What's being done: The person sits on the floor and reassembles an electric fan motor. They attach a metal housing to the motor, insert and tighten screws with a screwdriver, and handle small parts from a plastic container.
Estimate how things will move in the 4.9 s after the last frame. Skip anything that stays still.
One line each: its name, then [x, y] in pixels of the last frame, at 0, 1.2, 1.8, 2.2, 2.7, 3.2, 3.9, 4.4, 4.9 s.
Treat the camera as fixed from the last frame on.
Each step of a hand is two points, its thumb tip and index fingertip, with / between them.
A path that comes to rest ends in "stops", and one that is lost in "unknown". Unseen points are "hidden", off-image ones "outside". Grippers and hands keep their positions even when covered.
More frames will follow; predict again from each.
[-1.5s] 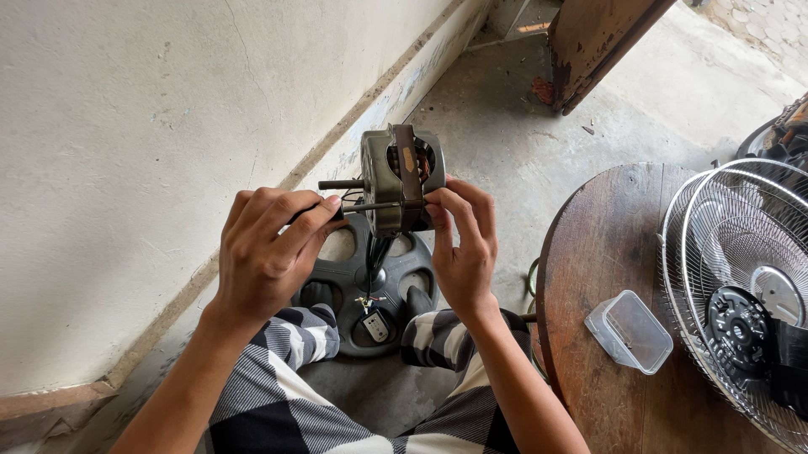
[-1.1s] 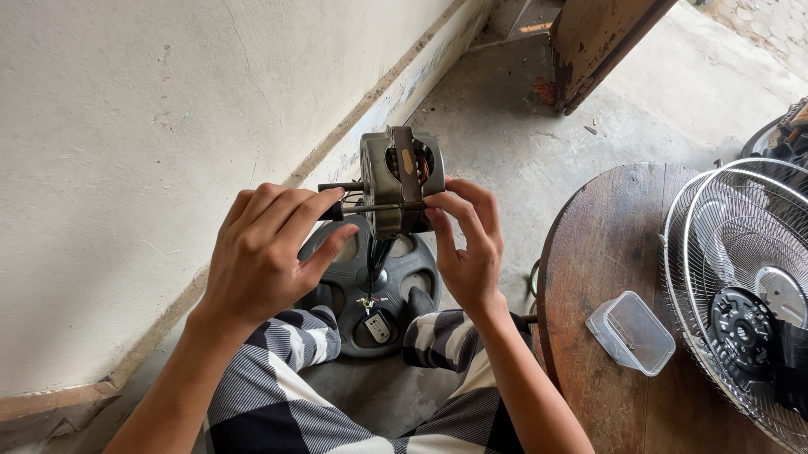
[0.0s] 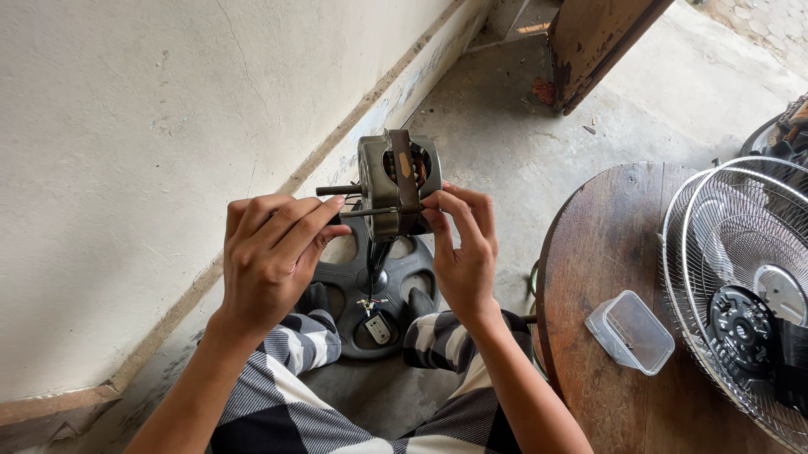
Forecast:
left hand: [346, 232]/[337, 199] [346, 230]/[342, 200] [339, 230]/[324, 204] [340, 231]/[326, 205] [348, 232]/[332, 207] [349, 231]/[336, 200] [342, 235]/[326, 203] [347, 213]/[329, 222] [351, 220]/[340, 221]

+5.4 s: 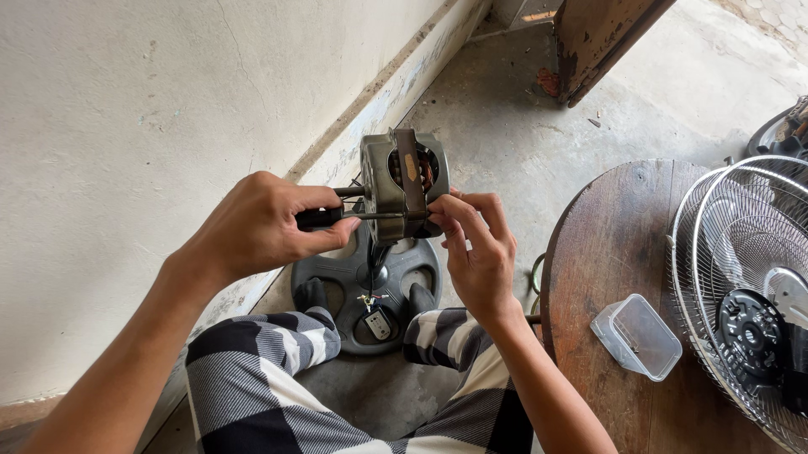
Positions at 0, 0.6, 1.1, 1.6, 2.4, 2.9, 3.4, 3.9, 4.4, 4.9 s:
left hand: [350, 233]/[333, 233] [352, 233]/[336, 222] [353, 239]/[331, 224] [353, 232]/[325, 215] [338, 216]/[338, 234] [351, 225]/[345, 226] [346, 233]/[338, 228] [350, 238]/[338, 225] [351, 233]/[337, 220] [337, 229]/[309, 236]

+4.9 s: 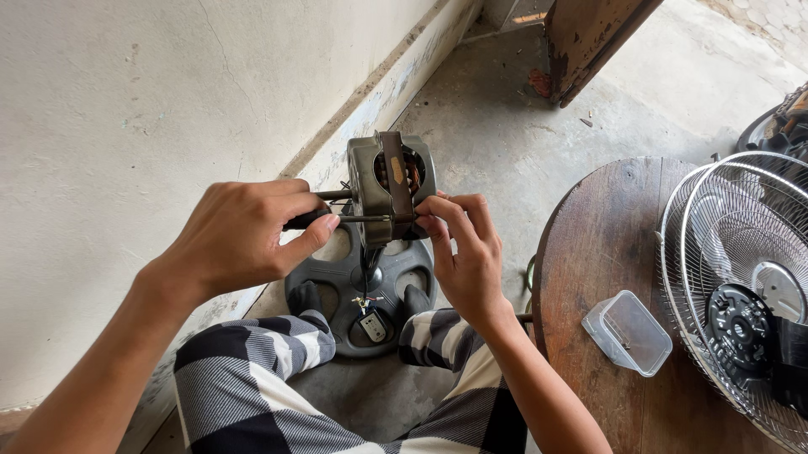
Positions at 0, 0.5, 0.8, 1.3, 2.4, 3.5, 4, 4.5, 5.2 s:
left hand: [328, 229]/[300, 236] [344, 236]/[317, 250] [337, 246]/[320, 246] [332, 248]/[334, 223] [329, 236]/[331, 231] [332, 243]/[333, 227] [335, 255]/[334, 226] [337, 252]/[333, 217] [332, 228]/[314, 248]

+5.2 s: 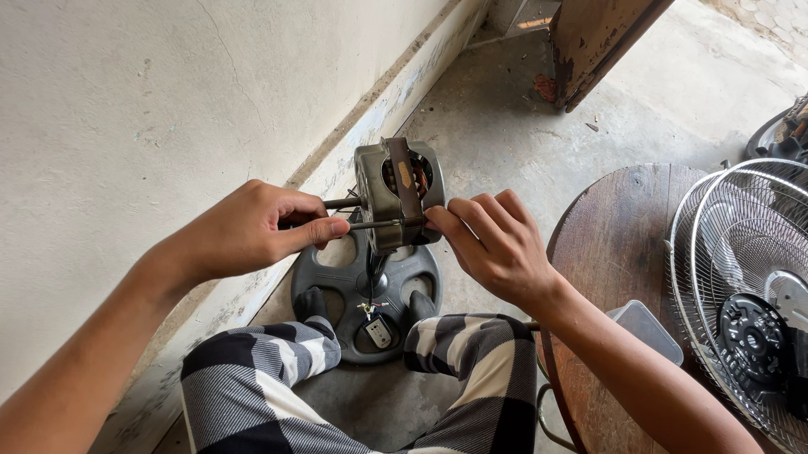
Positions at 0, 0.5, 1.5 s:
left hand: [343, 233]/[324, 252] [354, 236]/[335, 246] [357, 247]/[330, 239]
right hand: [440, 224]/[434, 210] [447, 221]/[433, 211] [457, 223]/[438, 212]

